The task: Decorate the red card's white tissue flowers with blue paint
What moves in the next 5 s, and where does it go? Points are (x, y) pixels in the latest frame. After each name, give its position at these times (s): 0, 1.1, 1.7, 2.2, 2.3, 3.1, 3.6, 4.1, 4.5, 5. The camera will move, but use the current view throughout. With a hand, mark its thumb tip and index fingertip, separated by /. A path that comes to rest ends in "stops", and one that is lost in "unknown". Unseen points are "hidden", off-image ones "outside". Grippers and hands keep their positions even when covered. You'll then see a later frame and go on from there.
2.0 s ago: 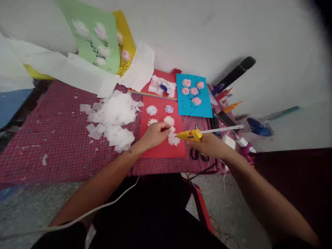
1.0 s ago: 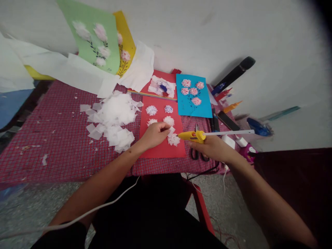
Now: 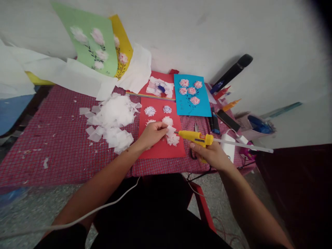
yellow hot glue gun: (200, 139) (205, 127) (206, 133) (209, 133) (208, 131) (202, 129) (200, 131) stops
small white tissue square: (170, 130) (164, 123) (178, 138) (151, 124) (149, 126) (114, 138) (71, 153) (63, 166) (65, 160) (90, 138)
thin wooden stick: hidden (156, 174) (156, 174) (156, 174) (156, 174) (156, 174) (156, 174) (156, 174) (119, 174) (198, 189)
left hand: (167, 130)/(170, 130) (162, 122)/(162, 122) (178, 137)/(173, 135) (153, 125)/(146, 122) (149, 127)/(142, 123) unknown
right hand: (189, 144)/(192, 149) (207, 123)/(203, 130) (215, 131)/(205, 146) (207, 136)/(207, 141) (204, 137)/(206, 138) (201, 138)/(200, 133) (200, 136)/(206, 138) (145, 155)/(144, 145) (133, 156)/(133, 156) (191, 171)/(188, 167)

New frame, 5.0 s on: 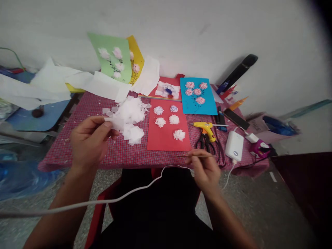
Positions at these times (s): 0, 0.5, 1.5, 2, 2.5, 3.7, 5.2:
small white tissue square: (115, 124) (142, 112) (173, 116) (165, 119) (167, 120) (172, 125) (176, 126)
thin wooden stick: (195, 156) (199, 141) (208, 115) (220, 121) (233, 126) (188, 114) (201, 116)
left hand: (114, 123)/(107, 122) (140, 113)/(139, 112) (167, 114)/(167, 114) (163, 116)/(163, 117) (164, 118)/(164, 119) (171, 127)/(173, 124) (180, 126)/(184, 122)

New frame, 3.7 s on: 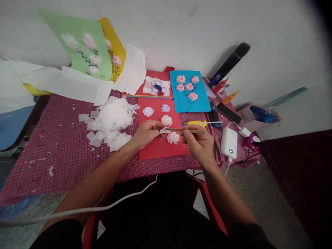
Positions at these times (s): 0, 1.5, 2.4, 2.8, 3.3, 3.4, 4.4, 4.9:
thin wooden stick: (184, 129) (188, 130) (189, 117) (183, 121) (180, 117) (180, 117) (175, 121) (176, 120)
left hand: (163, 133)/(166, 129) (173, 132)/(178, 126) (178, 135)/(182, 131) (178, 131)/(177, 132) (177, 132)/(174, 135) (177, 133)/(175, 135) (167, 133)/(170, 135) (168, 135)/(172, 137)
right hand: (185, 131)/(182, 130) (189, 128)/(187, 128) (180, 122)/(183, 129) (181, 115)/(184, 124) (176, 119)/(180, 126) (176, 120)/(179, 127) (172, 122)/(176, 128) (173, 121)/(177, 128)

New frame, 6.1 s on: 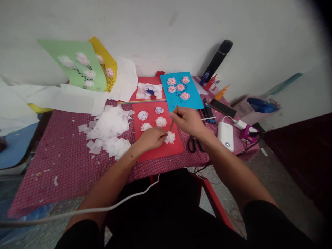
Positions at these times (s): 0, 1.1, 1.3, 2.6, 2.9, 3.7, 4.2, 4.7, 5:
thin wooden stick: (173, 121) (185, 133) (182, 131) (171, 128) stops
right hand: (171, 114)/(176, 121) (187, 133)/(184, 133) (185, 132)/(182, 132) (172, 125)/(173, 129) (171, 123)/(173, 128) (172, 122)/(175, 128) (175, 121)/(176, 126) (175, 123)/(176, 127) (174, 124)/(175, 128)

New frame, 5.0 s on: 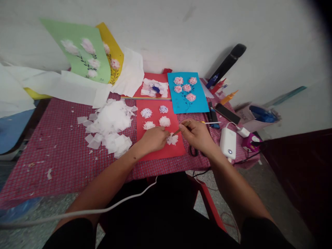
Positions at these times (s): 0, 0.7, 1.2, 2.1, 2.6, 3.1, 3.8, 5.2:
thin wooden stick: (178, 131) (178, 131) (205, 128) (208, 142) (199, 147) (202, 156) (216, 140) (212, 143)
left hand: (166, 138)/(168, 138) (167, 137)/(166, 140) (166, 136)/(168, 136) (165, 138)/(171, 135) (165, 138)/(171, 135) (176, 146)/(180, 140) (175, 116)/(174, 116) (196, 107)/(191, 111)
right hand: (180, 126)/(180, 130) (180, 126)/(180, 131) (206, 124)/(203, 126) (207, 144)/(204, 141) (202, 141)/(199, 146) (208, 150)/(204, 153) (218, 141)/(214, 137) (212, 145)/(207, 140)

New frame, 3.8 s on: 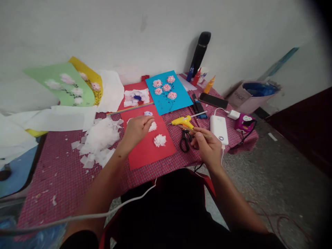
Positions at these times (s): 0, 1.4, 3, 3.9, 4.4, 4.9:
thin wooden stick: (195, 132) (193, 136) hidden (198, 134) (196, 142) (191, 149)
left hand: (153, 120)/(155, 120) (158, 109)/(157, 113) (140, 131)/(142, 132) (156, 127)/(154, 134) (175, 140)/(176, 144) (175, 154)/(175, 152)

